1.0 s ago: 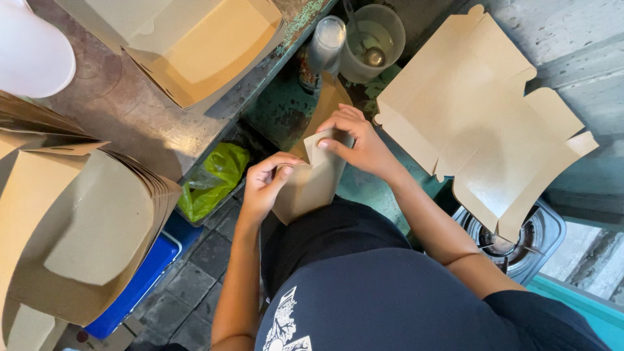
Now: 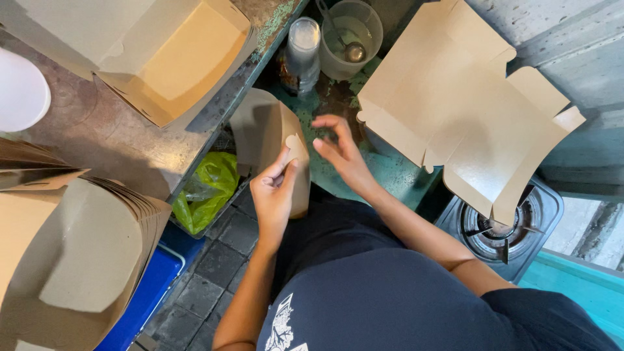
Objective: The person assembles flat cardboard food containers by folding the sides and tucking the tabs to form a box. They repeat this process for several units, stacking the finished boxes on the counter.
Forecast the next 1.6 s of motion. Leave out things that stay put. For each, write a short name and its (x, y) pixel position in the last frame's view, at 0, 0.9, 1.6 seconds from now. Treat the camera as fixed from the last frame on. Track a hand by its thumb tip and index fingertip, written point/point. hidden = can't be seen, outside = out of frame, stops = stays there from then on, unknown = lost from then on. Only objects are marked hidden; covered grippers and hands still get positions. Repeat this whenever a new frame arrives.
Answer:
partly folded brown cardboard food container: (277, 144) (309, 133) (325, 110)
left hand: (296, 164)/(288, 146) (329, 162)/(331, 152) (338, 145)/(341, 139)
right hand: (317, 142)/(311, 128) (360, 163)/(358, 166) (360, 137)/(356, 147)

